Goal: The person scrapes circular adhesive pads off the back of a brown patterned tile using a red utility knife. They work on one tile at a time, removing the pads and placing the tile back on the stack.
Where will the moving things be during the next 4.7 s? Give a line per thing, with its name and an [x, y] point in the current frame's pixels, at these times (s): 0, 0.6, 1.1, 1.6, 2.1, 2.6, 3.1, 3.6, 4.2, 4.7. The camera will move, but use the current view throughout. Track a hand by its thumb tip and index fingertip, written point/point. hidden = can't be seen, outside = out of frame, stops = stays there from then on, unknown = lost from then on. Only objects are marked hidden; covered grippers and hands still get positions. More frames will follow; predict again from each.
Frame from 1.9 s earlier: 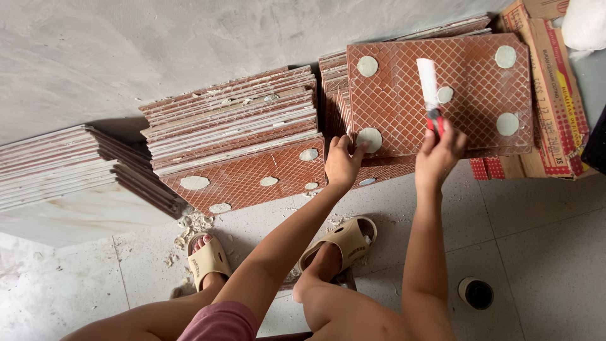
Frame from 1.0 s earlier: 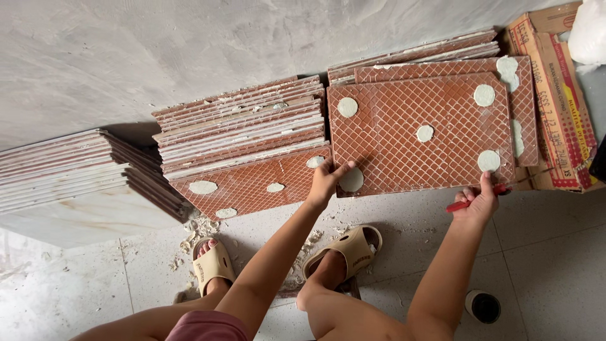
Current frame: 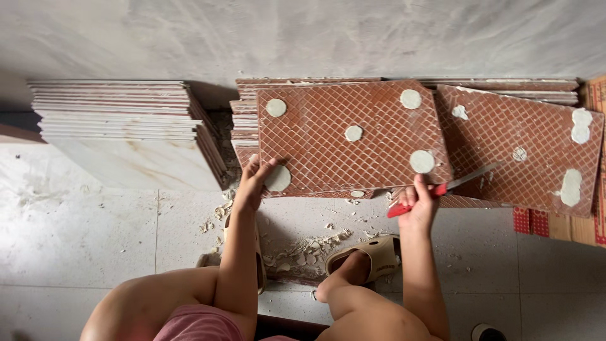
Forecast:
brown patterned tile with five round pads and a chipped corner: [352, 137] [324, 131] stops
red utility knife: [439, 190] [388, 186] [386, 181] [377, 151] [351, 139] [357, 153] [357, 154] [346, 151] [351, 152] [341, 143]
left hand: [273, 162]/[275, 157] [254, 153]/[248, 157] [285, 151]/[259, 132] [303, 157]/[301, 125] [309, 163]/[304, 130] [289, 113]/[277, 82] [296, 143]/[283, 109] stops
right hand: [418, 176]/[424, 184] [375, 179]/[376, 182] [371, 178]/[367, 187] [370, 148]/[371, 159] [349, 149]/[360, 143] [352, 156]/[368, 156] [354, 159]/[370, 158] [343, 154]/[358, 157] [347, 156]/[364, 161] [338, 148]/[357, 151]

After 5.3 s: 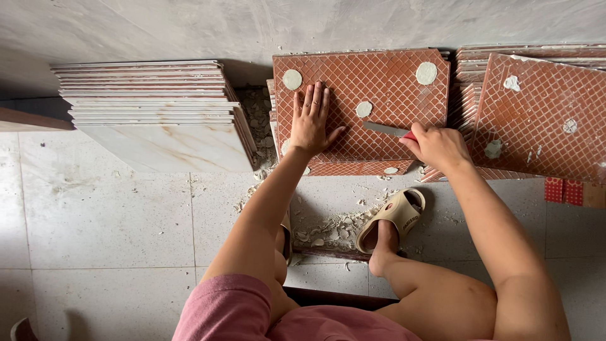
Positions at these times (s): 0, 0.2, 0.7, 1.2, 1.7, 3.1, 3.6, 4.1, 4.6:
red utility knife: [404, 134] [395, 130] [398, 138] [400, 136] [381, 131] [404, 132] [402, 135] [404, 133] [399, 138]
left hand: [344, 126]/[326, 88] [344, 127]/[326, 88] [344, 126]/[327, 88] [343, 126]/[326, 88] [343, 127]/[326, 88] [325, 102]/[319, 80] stops
right hand: [402, 140]/[420, 136] [395, 135]/[413, 135] [395, 141]/[412, 145] [398, 140]/[417, 139] [379, 135]/[393, 142] [405, 135]/[408, 141] [399, 137]/[411, 138] [403, 142]/[419, 144] [403, 154]/[412, 151]

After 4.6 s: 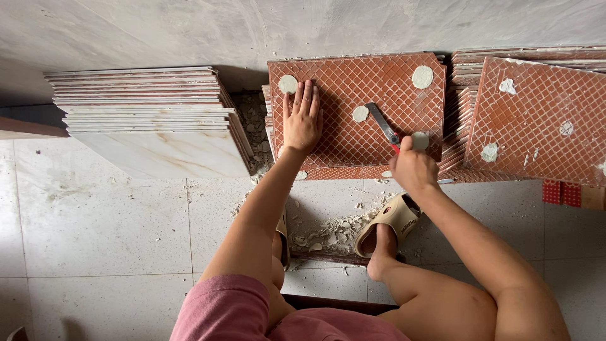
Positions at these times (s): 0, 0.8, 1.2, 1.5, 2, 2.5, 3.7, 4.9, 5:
red utility knife: [394, 140] [388, 129] [396, 126] [393, 127] [386, 136] [381, 138] [378, 138] [408, 136] [405, 138]
left hand: [320, 108]/[314, 86] [348, 138]/[325, 91] [350, 171]/[348, 116] [352, 168]/[347, 114] [354, 169]/[346, 112] [351, 172]/[357, 116] [352, 170]/[356, 115] [373, 142]/[359, 102] [373, 140]/[362, 102]
right hand: [398, 156]/[408, 153] [386, 135]/[401, 138] [401, 134]/[411, 132] [402, 139]/[411, 138] [388, 151]/[400, 157] [388, 159]/[399, 152] [376, 157]/[386, 159] [417, 145]/[428, 142] [414, 147]/[426, 145]

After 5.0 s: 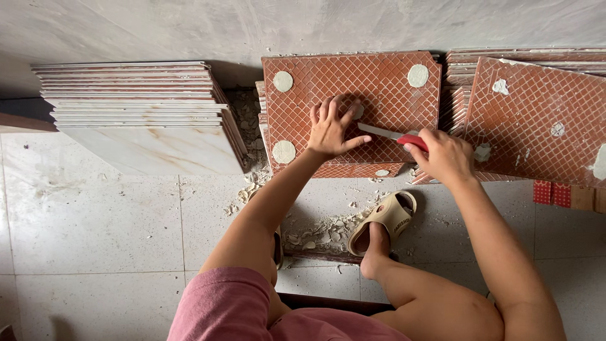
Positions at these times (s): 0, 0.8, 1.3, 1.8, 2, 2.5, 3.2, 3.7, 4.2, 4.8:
red utility knife: [401, 138] [396, 138] [401, 137] [396, 138] [393, 142] [375, 139] [368, 130] [370, 129] [378, 132] [385, 135]
left hand: [370, 139]/[359, 101] [358, 116]/[356, 104] [362, 125]/[358, 104] [355, 119]/[349, 102] [338, 117]/[335, 89] [332, 114]/[329, 88] stops
right hand: [411, 147]/[423, 145] [402, 147]/[417, 145] [409, 147]/[424, 147] [401, 147]/[415, 144] [400, 149]/[414, 149] [381, 147]/[395, 152] [376, 139]/[389, 139] [378, 138]/[393, 139] [386, 140]/[402, 142] [393, 142]/[408, 142]

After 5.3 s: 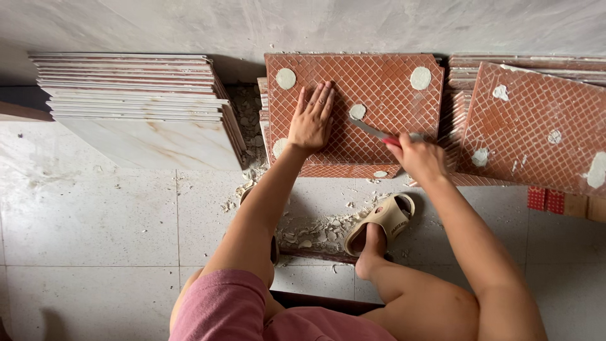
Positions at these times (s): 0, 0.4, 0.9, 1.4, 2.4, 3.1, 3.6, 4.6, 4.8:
red utility knife: [385, 138] [399, 139] [384, 134] [387, 137] [375, 129] [381, 138] [380, 134] [372, 124] [385, 134]
left hand: [332, 117]/[330, 90] [333, 117]/[331, 87] [333, 116]/[332, 87] [333, 117]/[328, 85] [344, 135]/[317, 85] stops
right hand: [391, 146]/[405, 148] [405, 146]/[421, 146] [389, 141]/[406, 144] [392, 143]/[409, 145] [382, 136]/[397, 141] [388, 144]/[401, 151] [387, 141]/[400, 149] [380, 130]/[395, 134] [391, 141]/[404, 147]

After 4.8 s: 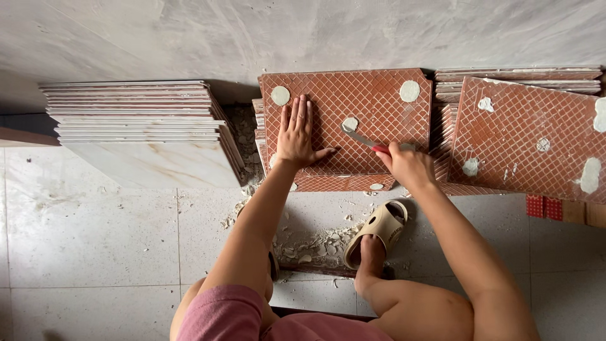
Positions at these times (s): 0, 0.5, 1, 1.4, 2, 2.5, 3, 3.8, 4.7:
red utility knife: [376, 147] [369, 142] [367, 141] [363, 137] [374, 142] [388, 146] [391, 149] [386, 145] [386, 141]
left hand: [335, 148]/[306, 101] [336, 149]/[309, 101] [335, 150]/[309, 101] [335, 148]/[307, 101] [348, 139]/[335, 100] [347, 128]/[355, 121] [348, 124]/[344, 134] [342, 132]/[353, 130] [345, 131]/[352, 128]
right hand: [382, 153]/[396, 158] [376, 151]/[389, 158] [374, 149]/[388, 157] [371, 145]/[385, 151] [380, 144]/[388, 156] [394, 149]/[403, 159] [399, 154]/[413, 154] [391, 152]/[404, 148] [387, 146]/[406, 145]

